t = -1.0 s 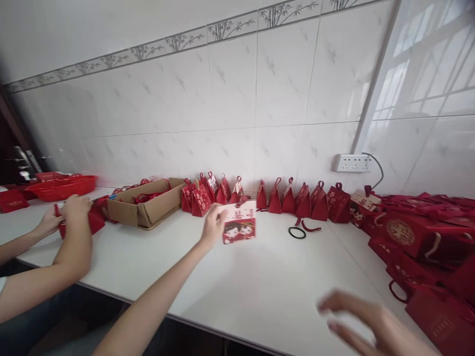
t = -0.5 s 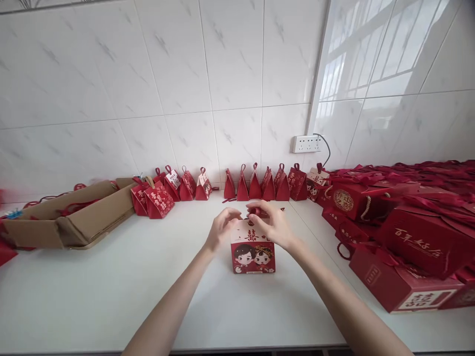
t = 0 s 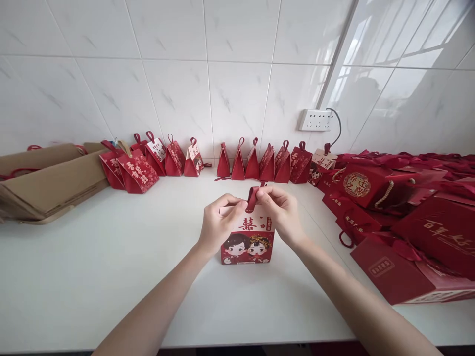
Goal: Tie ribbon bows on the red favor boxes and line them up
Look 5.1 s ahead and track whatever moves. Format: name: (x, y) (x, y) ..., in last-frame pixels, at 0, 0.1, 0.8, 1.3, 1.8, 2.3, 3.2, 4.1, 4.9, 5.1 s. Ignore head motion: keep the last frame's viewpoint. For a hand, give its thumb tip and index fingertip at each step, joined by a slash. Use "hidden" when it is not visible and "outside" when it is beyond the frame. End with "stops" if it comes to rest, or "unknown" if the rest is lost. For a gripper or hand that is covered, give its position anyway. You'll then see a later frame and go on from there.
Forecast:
red favor box with cartoon couple faces: (247, 236) (247, 237) (248, 241) (247, 241) (248, 241) (249, 241) (266, 201) (257, 205) (253, 213) (251, 212)
left hand: (247, 202)/(245, 208) (250, 205)/(246, 209) (246, 205)/(247, 214) (246, 204)/(247, 214) (247, 207)/(248, 213) (246, 210)/(247, 212) (247, 207)/(249, 187) (266, 238)/(254, 204) (242, 202)/(247, 202) (244, 203)/(251, 202)
right hand: (257, 192)/(253, 201) (255, 192)/(254, 203) (255, 215)/(255, 214) (256, 214)/(254, 217) (252, 212)/(253, 210) (257, 214)/(256, 208) (264, 197)/(261, 206) (264, 195)/(256, 205) (275, 190)/(263, 202) (271, 195)/(259, 204)

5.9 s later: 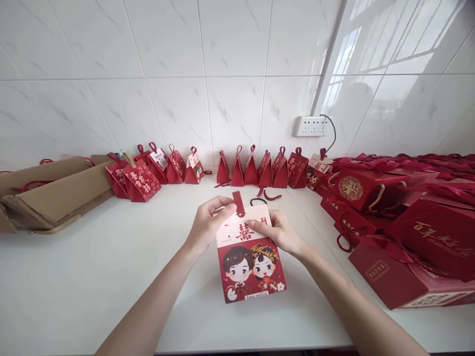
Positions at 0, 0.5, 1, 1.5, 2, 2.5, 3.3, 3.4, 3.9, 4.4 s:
left hand: (238, 205)/(235, 207) (239, 206)/(235, 202) (245, 213)/(240, 213) (241, 223)/(248, 217) (241, 221)/(247, 221) (245, 214)/(244, 217) (243, 213)/(241, 219) (242, 213)/(241, 219) (243, 213)/(242, 219) (243, 215)/(245, 217)
right hand: (247, 223)/(247, 226) (246, 227)/(247, 220) (248, 220)/(249, 221) (253, 213)/(252, 216) (252, 212)/(252, 215) (252, 221)/(254, 214) (253, 221)/(251, 223) (253, 221)/(251, 224) (250, 216)/(251, 215) (248, 216)/(251, 219)

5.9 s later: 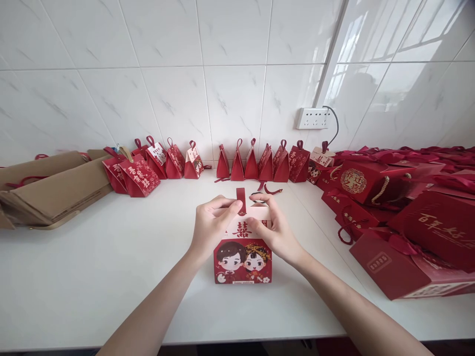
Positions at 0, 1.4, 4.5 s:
right hand: (249, 219)/(252, 201) (251, 206)/(257, 218) unknown

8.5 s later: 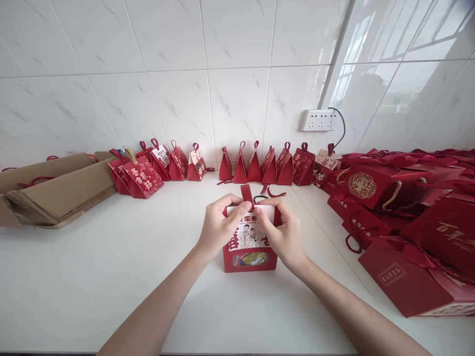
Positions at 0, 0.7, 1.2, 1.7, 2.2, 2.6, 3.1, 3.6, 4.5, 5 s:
red favor box with white label and candy window: (249, 240) (252, 240) (255, 240) (269, 206) (277, 207) (260, 199) (253, 205) (267, 196) (272, 203) (271, 193)
left hand: (251, 203)/(250, 209) (247, 207)/(248, 212) (240, 207)/(246, 207) (251, 229)/(255, 202) (266, 244)/(257, 207) (228, 197)/(234, 197) (229, 203)/(239, 206) (227, 213)/(235, 199) (235, 230)/(241, 202) (221, 202)/(213, 182)
right hand: (257, 209)/(257, 209) (258, 207)/(259, 212) (262, 218)/(267, 192) (271, 195)/(260, 209) (275, 197)/(257, 203) (285, 194)/(269, 195) (267, 214)/(267, 206) (287, 211)/(276, 191) (289, 226)/(281, 190) (280, 222)/(281, 193)

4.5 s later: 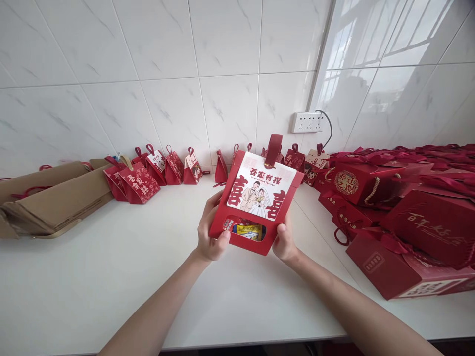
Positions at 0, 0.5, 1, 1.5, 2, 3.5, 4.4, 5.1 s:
red favor box with white label and candy window: (257, 203) (258, 194) (236, 215) (235, 214) (235, 212) (182, 227) (116, 247) (127, 251)
left hand: (230, 229)/(235, 203) (216, 205)/(208, 186) (207, 191)/(213, 181) (201, 193)/(209, 178) (194, 191)/(207, 178) outside (98, 263)/(105, 235) (105, 272)/(117, 239)
right hand: (279, 223)/(272, 191) (271, 219)/(272, 194) (232, 234)/(231, 218) (230, 238)/(227, 220) (228, 237)/(224, 223) (162, 261)/(187, 224) (106, 280)/(133, 263) (113, 286)/(148, 261)

